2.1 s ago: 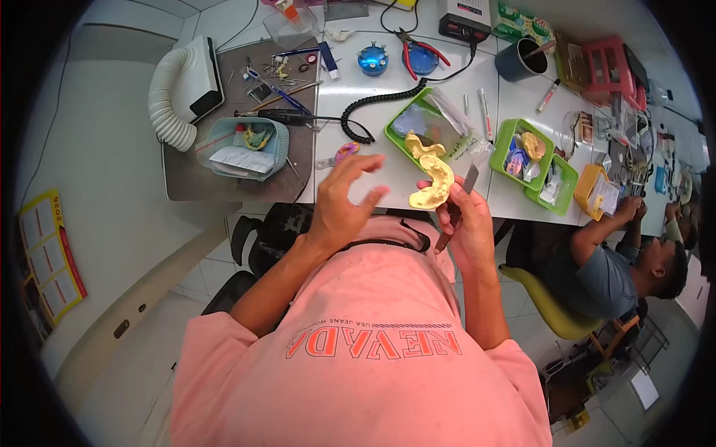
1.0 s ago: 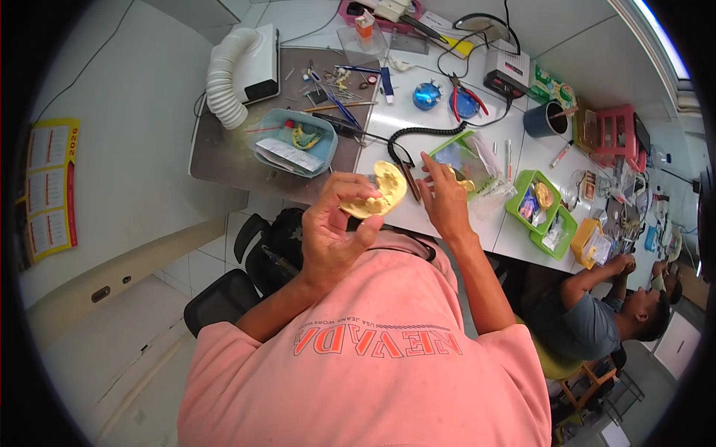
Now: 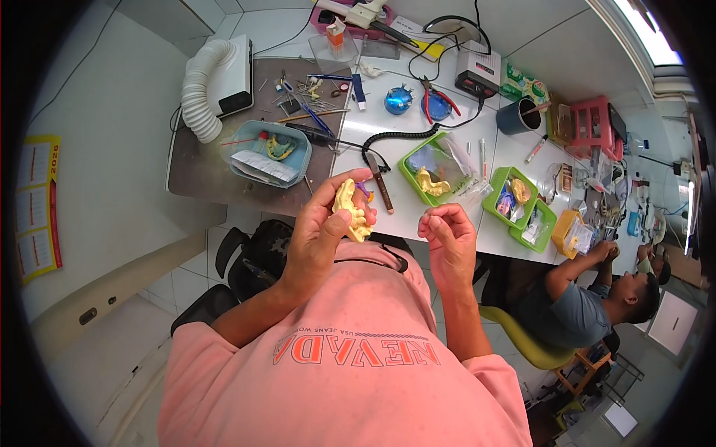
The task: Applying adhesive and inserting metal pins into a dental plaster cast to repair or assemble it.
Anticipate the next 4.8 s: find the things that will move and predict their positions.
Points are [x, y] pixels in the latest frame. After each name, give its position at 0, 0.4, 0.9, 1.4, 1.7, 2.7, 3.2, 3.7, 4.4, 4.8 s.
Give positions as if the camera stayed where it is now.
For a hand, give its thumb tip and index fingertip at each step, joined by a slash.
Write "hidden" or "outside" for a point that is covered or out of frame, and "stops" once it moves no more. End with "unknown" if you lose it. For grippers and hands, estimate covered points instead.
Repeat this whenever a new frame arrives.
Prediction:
yellow plaster dental cast: [351, 211] [367, 223] [382, 228] [394, 239] [393, 238] [394, 241] [397, 244] [395, 241] [425, 253] [428, 264]
left hand: [351, 210]/[364, 173] [362, 210]/[378, 177] [380, 247]/[379, 182] [399, 267]/[380, 181] [398, 268]/[376, 179] [401, 268]/[378, 184] [406, 273]/[385, 191] [408, 273]/[389, 210] [407, 284]/[406, 289] [406, 291]/[406, 310]
right hand: [432, 220]/[433, 210] [448, 243]/[444, 227] [454, 252]/[455, 241] [420, 254]/[423, 240] [418, 252]/[420, 239] [415, 256]/[420, 241] [417, 256]/[423, 246] [419, 249]/[426, 240] [419, 274]/[439, 267] [423, 293]/[441, 281]

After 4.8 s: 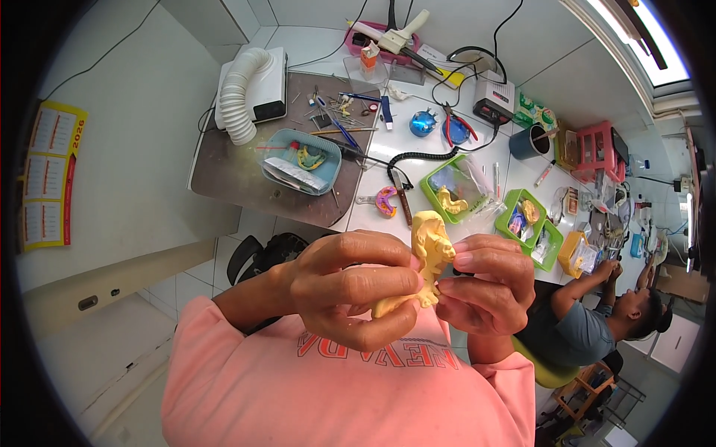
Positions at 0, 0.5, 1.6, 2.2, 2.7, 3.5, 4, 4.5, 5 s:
yellow plaster dental cast: [428, 264] [421, 246] [398, 243] [344, 227] [334, 218] [283, 156] [277, 148] [270, 149] [261, 151]
orange and white glue box: [369, 59] [369, 59] [369, 59] [369, 59] [369, 59] [369, 59] [308, 51] [325, 63] [339, 68]
left hand: [406, 290]/[406, 309] [407, 281]/[411, 287] [404, 267]/[411, 229] [357, 245]/[347, 213] [351, 231]/[332, 203] [300, 174]/[281, 140] [289, 172]/[265, 143] [285, 174]/[260, 156] [278, 171]/[247, 154]
right hand: [423, 292]/[441, 280] [419, 275]/[433, 265] [425, 249]/[427, 237] [453, 236]/[449, 234] [408, 160]/[407, 155] [377, 64]/[376, 60] [380, 65]/[383, 62] stops

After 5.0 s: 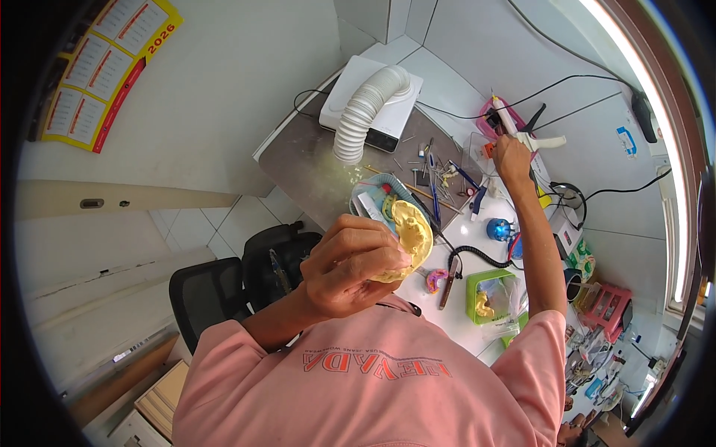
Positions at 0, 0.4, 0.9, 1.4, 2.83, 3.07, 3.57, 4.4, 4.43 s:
yellow plaster dental cast: [411, 242] [408, 243] [421, 249] [425, 251] [375, 240] [361, 261] [384, 300] [389, 312] [389, 312]
orange and white glue box: [488, 151] [490, 144] [498, 158] [458, 190] stops
small white glue bottle: hidden hidden [527, 151] [514, 173] [425, 253] [432, 282] [435, 333] stops
left hand: [409, 262]/[405, 252] [405, 265]/[401, 250] [413, 269]/[419, 262] [415, 270]/[423, 268] [374, 259]/[374, 241] [360, 274]/[359, 259] [379, 309]/[383, 302] [382, 318]/[388, 314] [382, 318]/[388, 314]
right hand: [499, 144]/[502, 145] [512, 139]/[513, 134] [542, 152]/[539, 150] [539, 166]/[534, 165] [422, 257]/[427, 254] [424, 286]/[428, 272] [434, 332]/[435, 332] stops

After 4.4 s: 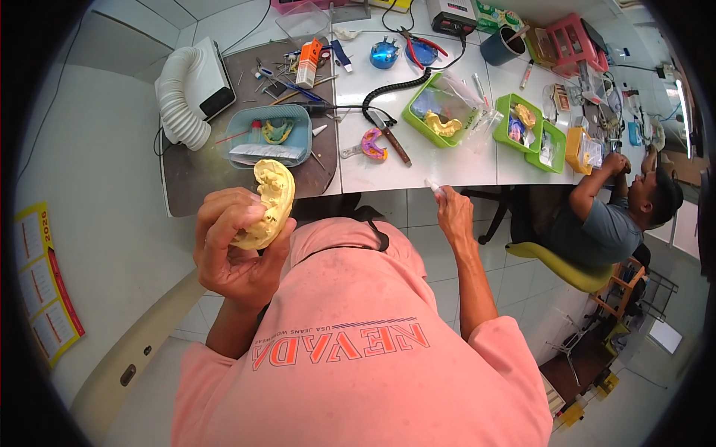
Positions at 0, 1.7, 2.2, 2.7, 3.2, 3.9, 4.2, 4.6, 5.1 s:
yellow plaster dental cast: [273, 206] hidden [269, 202] [279, 200] [291, 204] [309, 212] [317, 216] [317, 218] [313, 203]
small white glue bottle: [436, 191] [449, 189] [443, 186] [448, 187] [457, 188] [459, 191] [458, 185] [469, 177] [459, 190]
right hand: [440, 192]/[442, 193] [448, 189]/[453, 189] [444, 187]/[451, 191] [446, 187]/[454, 194] [451, 182]/[457, 189] [456, 184]/[462, 192] [453, 177]/[460, 183] [463, 170]/[468, 177] [454, 183]/[450, 190]

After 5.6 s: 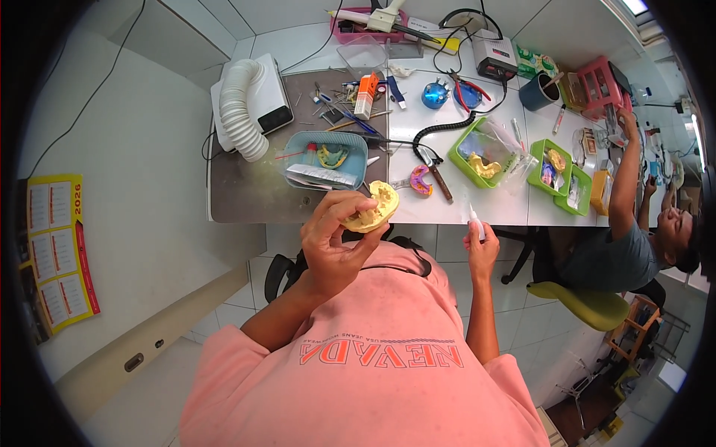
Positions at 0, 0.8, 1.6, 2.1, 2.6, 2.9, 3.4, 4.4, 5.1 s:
yellow plaster dental cast: [377, 209] [381, 197] [383, 175] stops
small white glue bottle: [477, 226] [486, 248] [478, 252] [464, 242] [433, 236] [423, 236] [394, 256] [441, 245] [445, 236]
left hand: [383, 226]/[372, 202] [384, 214]/[375, 201] [387, 190]/[380, 182] [386, 198]/[382, 183] [413, 236]/[418, 216] [418, 229]/[429, 229] [390, 258]/[399, 254] [422, 256]/[434, 237] [435, 233]/[459, 237]
right hand: [473, 222]/[469, 226] [482, 243]/[481, 248] [473, 250]/[472, 251] [462, 240]/[461, 236] [432, 235]/[427, 232] [416, 245]/[414, 238] [389, 268]/[388, 252] [444, 249]/[441, 244] [441, 237]/[444, 237]

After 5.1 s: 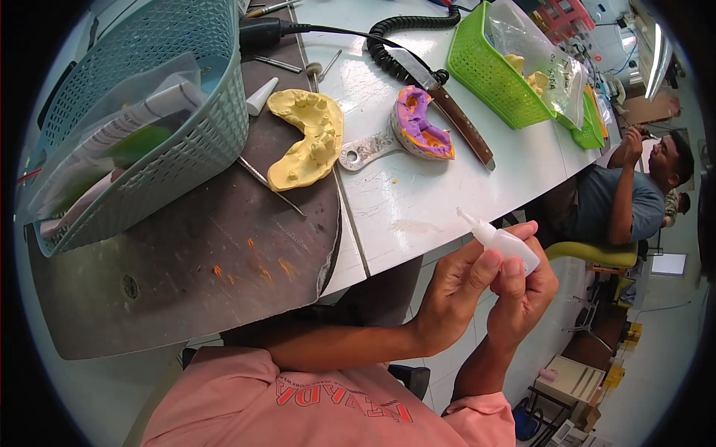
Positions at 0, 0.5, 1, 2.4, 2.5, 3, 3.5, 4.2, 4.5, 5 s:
small white glue bottle: [507, 247] [527, 241] [528, 241] [530, 248] [514, 259] [367, 317] [407, 303] [396, 303] [384, 285] [352, 289]
red-handled pliers: outside outside outside outside outside outside outside [423, 102] [413, 177] [392, 290]
left hand: [492, 251]/[523, 238] [521, 243]/[543, 235] [518, 236]/[549, 235] [531, 261]/[532, 220] [514, 268]/[525, 237] [370, 320]/[394, 301] [414, 294]/[426, 277] [403, 285]/[418, 270] [393, 284]/[397, 272] [358, 273]/[357, 266]
right hand: [511, 254]/[496, 249] [537, 245]/[517, 243] [531, 244]/[520, 244] [554, 258]/[524, 239] [528, 267]/[504, 244] [555, 156]/[567, 151] [430, 2]/outside outside unknown

